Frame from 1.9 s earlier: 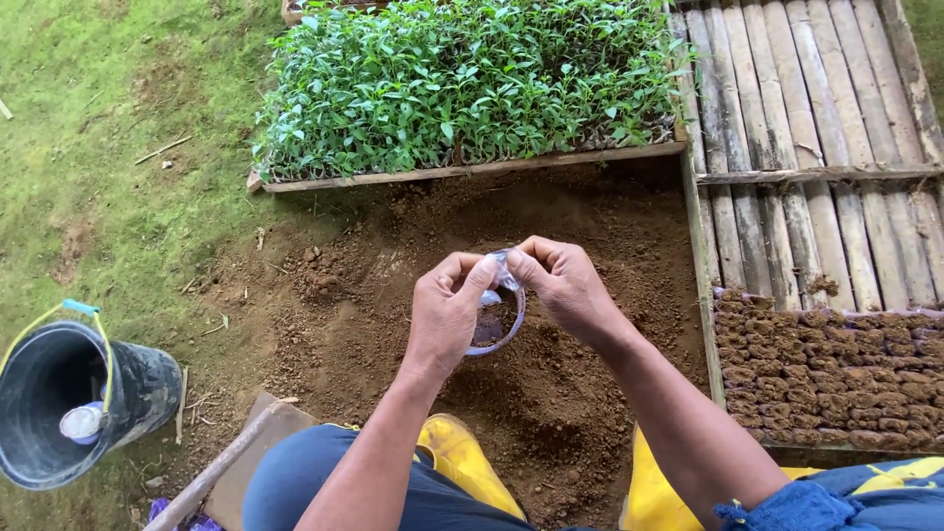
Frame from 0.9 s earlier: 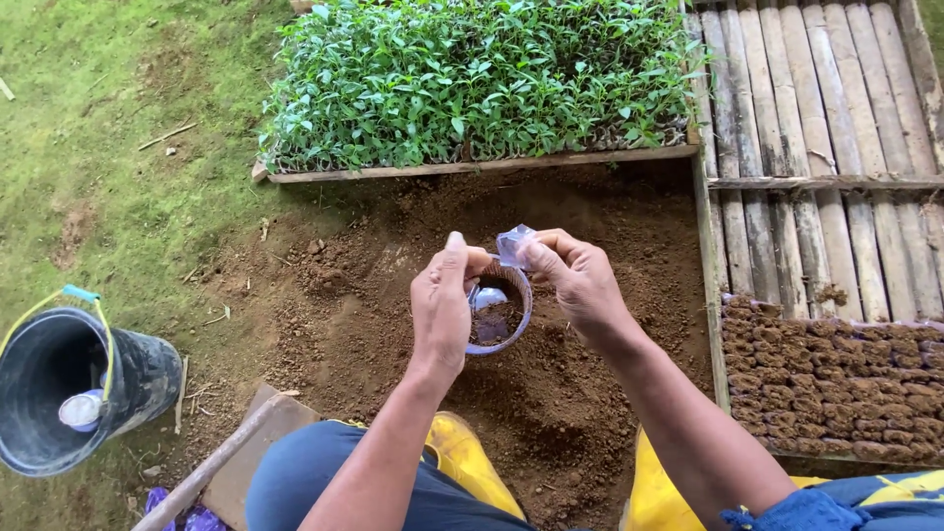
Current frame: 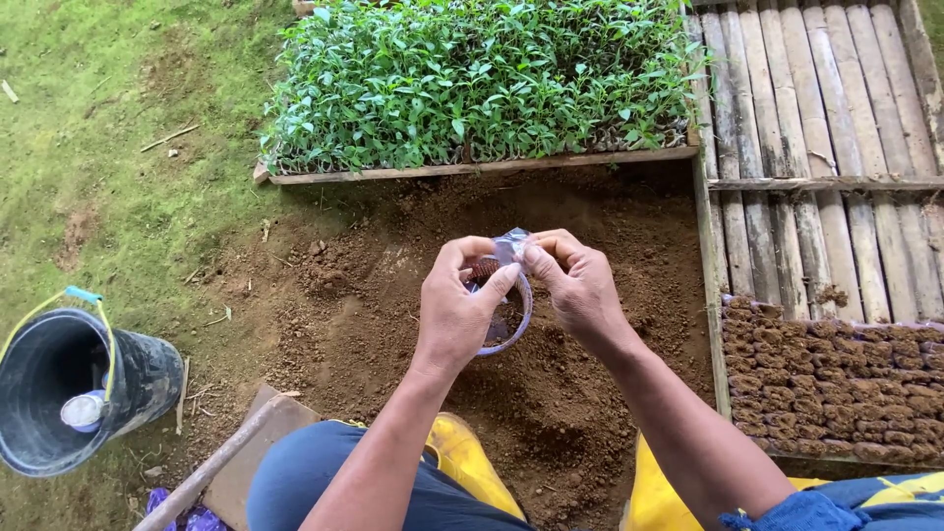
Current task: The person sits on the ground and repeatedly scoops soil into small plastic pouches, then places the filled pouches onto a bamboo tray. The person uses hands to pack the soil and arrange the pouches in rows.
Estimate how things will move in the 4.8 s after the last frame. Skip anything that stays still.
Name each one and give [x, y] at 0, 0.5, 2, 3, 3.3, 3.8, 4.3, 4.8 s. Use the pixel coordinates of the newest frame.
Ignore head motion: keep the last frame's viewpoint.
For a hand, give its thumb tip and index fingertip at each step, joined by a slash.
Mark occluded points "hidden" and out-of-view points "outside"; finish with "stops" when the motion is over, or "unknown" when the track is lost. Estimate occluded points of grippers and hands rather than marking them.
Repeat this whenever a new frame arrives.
small clear purple plastic pouch: [510, 249] [511, 252] [516, 258] [511, 254] [506, 257] [511, 255] [566, 271] [608, 299]
left hand: [519, 268]/[499, 248] [495, 265]/[497, 251] [507, 269]/[506, 256] [500, 274]/[500, 242] [495, 281]/[496, 248] [498, 291]/[513, 249] [555, 316]/[575, 284] [593, 332]/[611, 305]
right hand: [524, 251]/[521, 263] [526, 248]/[523, 258] [528, 248]/[527, 259] [544, 311]/[544, 313] [538, 429]/[536, 385] [564, 361]/[558, 378] [669, 216]/[640, 240] [660, 210]/[650, 251]

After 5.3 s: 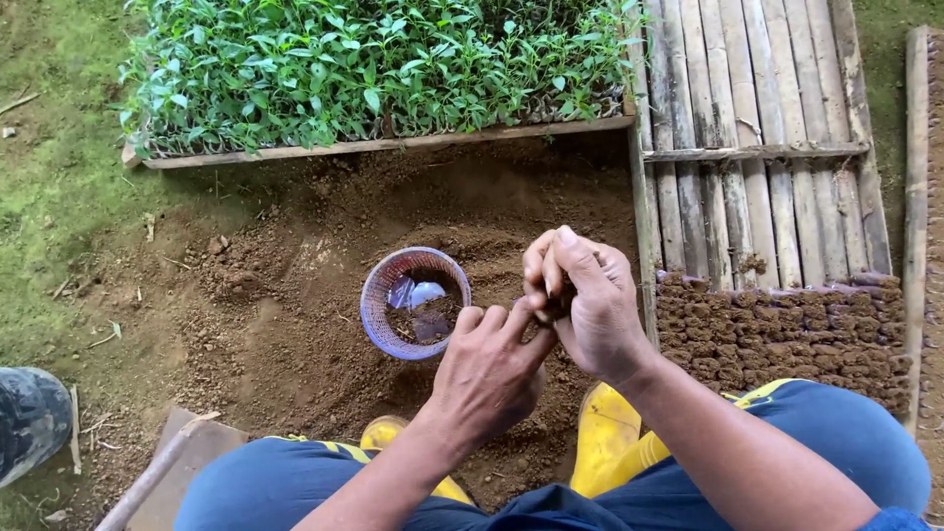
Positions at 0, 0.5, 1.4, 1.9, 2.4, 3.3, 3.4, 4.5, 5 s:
small clear purple plastic pouch: [544, 319] [542, 334] [519, 324] [512, 301] [503, 310] [513, 328] [514, 326] [520, 334] [486, 314]
left hand: [527, 357]/[546, 331] [524, 369]/[545, 341] [473, 340]/[472, 303] [465, 341]/[462, 300] [520, 332]/[525, 303] [531, 345]/[532, 308] [532, 348]/[532, 308] [539, 355]/[539, 318] [515, 339]/[505, 292]
right hand: [555, 234]/[554, 292] [560, 255]/[558, 318] [535, 320]/[537, 310] [526, 303]/[524, 305] [533, 301]/[528, 308] [565, 328]/[526, 334] [573, 319]/[529, 322] [569, 330]/[515, 333] [519, 353]/[516, 323]

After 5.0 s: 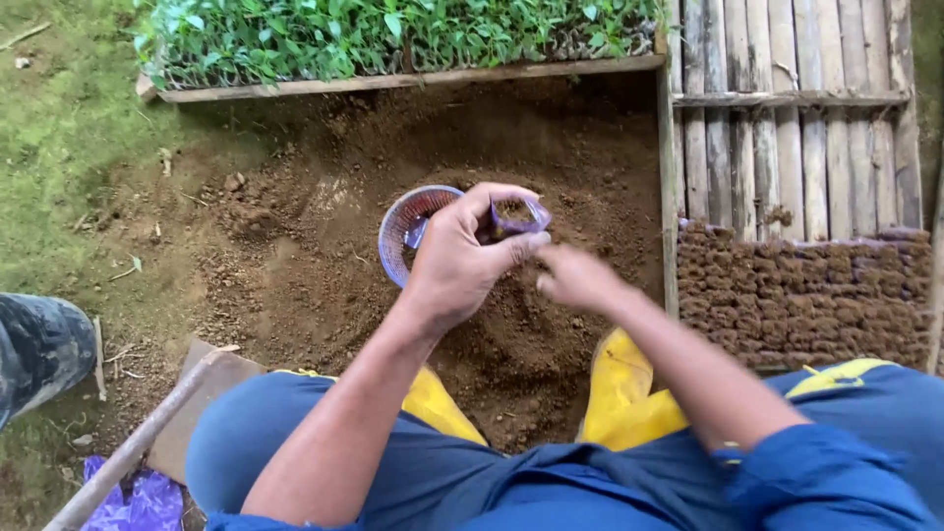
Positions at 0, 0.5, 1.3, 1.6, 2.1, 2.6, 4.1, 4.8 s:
small clear purple plastic pouch: [518, 217] [494, 216] [536, 244] [549, 254] [546, 254] [544, 256] [544, 233] [553, 237]
left hand: [547, 242]/[538, 194] [521, 233]/[512, 189] [551, 271]/[553, 226] [566, 278]/[567, 236] [565, 280]/[563, 249] [570, 273]/[556, 253] [564, 249]/[562, 219] [577, 258]/[579, 218]
right hand: [538, 287]/[535, 259] [503, 341]/[496, 320] [661, 98]/[668, 175] [593, 114]/[613, 192] [564, 141]/[591, 214] [558, 161]/[562, 239] [575, 236]/[580, 230] [629, 220]/[562, 226]

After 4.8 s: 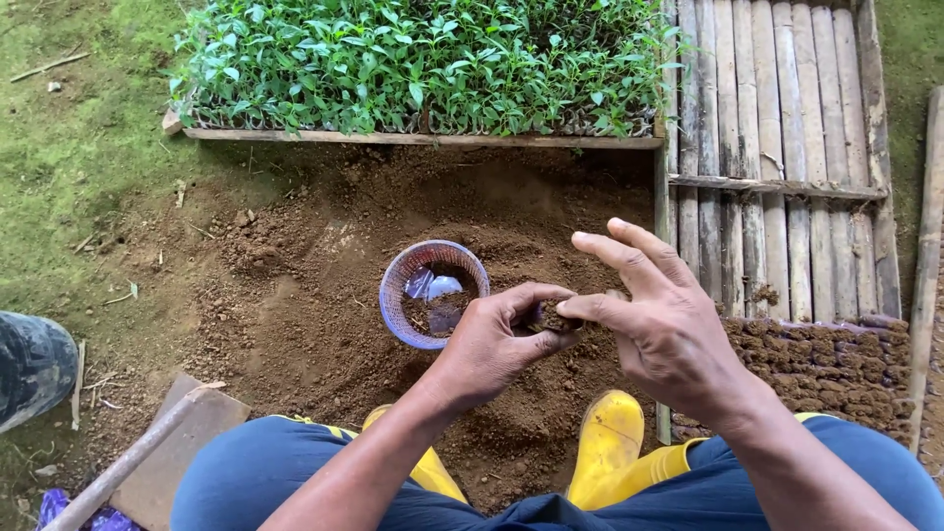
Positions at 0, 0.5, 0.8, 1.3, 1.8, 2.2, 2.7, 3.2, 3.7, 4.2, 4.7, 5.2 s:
small clear purple plastic pouch: [555, 316] [553, 314] [550, 314] [527, 288] [501, 280] [529, 300] [560, 333] [564, 323] [535, 303] [537, 299] [552, 324] [777, 271]
left hand: [577, 338]/[581, 300] [565, 337]/[569, 300] [559, 337]/[572, 298] [546, 311]/[539, 266] [525, 305]/[517, 258] [547, 324]/[546, 277] [572, 362]/[578, 322] [582, 349]/[582, 315] [561, 320]/[563, 285] [544, 327]/[551, 260] [545, 353]/[565, 265] [557, 334]/[532, 257]
right hand: [628, 308]/[565, 308] [637, 304]/[565, 310] [628, 322]/[559, 327] [505, 373]/[496, 349] [482, 398]/[487, 399] [575, 273]/[600, 319] [622, 238]/[632, 316] [641, 246]/[628, 321] [594, 329]/[528, 292] [589, 327]/[565, 263] [577, 325]/[568, 316] [766, 284]/[776, 281]

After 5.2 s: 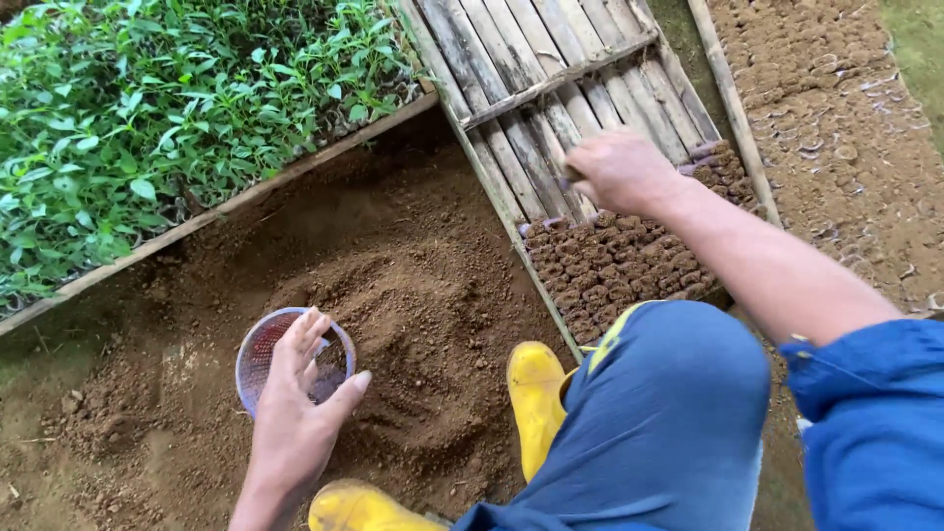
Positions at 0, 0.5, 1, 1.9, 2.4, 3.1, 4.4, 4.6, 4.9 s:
small clear purple plastic pouch: [572, 173] [582, 217] [576, 218] hidden hidden hidden hidden hidden hidden
small clear purple plastic pouch: hidden hidden hidden hidden hidden [261, 391] [306, 403] [284, 407] [295, 410]
left hand: [366, 377]/[311, 311] [358, 390]/[305, 335] [371, 387]/[321, 331] [292, 440]/[248, 386] [193, 460]/[155, 411] [198, 451]/[174, 416] [297, 414]/[299, 399] [273, 408]/[286, 404] [270, 405]/[292, 414]
right hand: [569, 189]/[577, 181] [579, 213]/[572, 201] [593, 222]/[566, 207] [477, 217]/[459, 196] [329, 365]/[322, 350] [261, 384]/[268, 372] [282, 396]/[289, 394] [266, 395]/[274, 394] [277, 371]/[298, 399]

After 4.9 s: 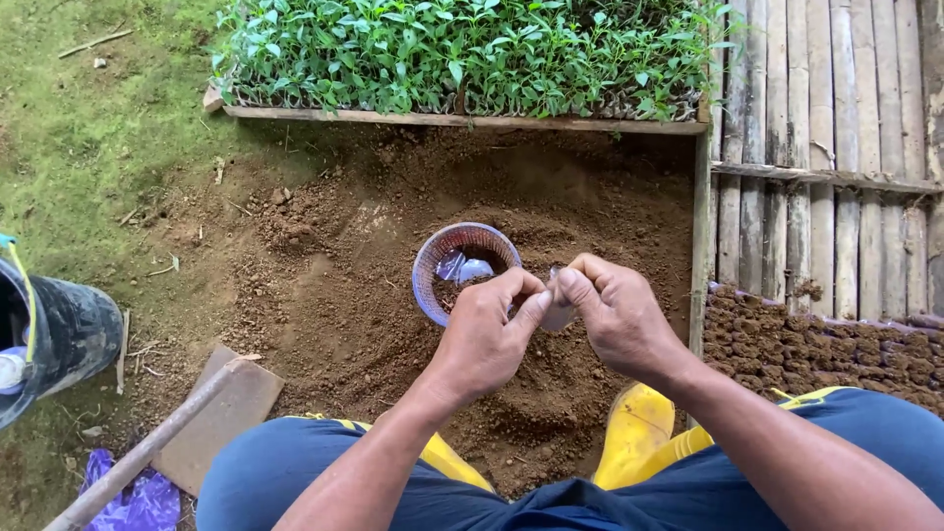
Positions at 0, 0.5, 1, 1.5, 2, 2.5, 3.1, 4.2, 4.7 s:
small clear purple plastic pouch: [556, 305] [556, 308] [556, 302] [551, 305] [575, 290] [568, 302] [560, 288] [557, 287] [542, 268]
left hand: [551, 289]/[555, 307] [548, 284]/[545, 321] [553, 284]/[554, 295] [540, 266]/[558, 302] [568, 299]/[566, 264] [547, 289]/[541, 298] [570, 296]/[551, 290] [536, 267]/[566, 268] [543, 273]/[530, 261]
right hand: [559, 267]/[552, 299] [553, 280]/[545, 300] [562, 272]/[555, 284] [555, 279]/[550, 296] [581, 261]/[556, 279] [605, 249]/[550, 277] [570, 278]/[565, 283] [572, 273]/[565, 282] [553, 272]/[553, 259]

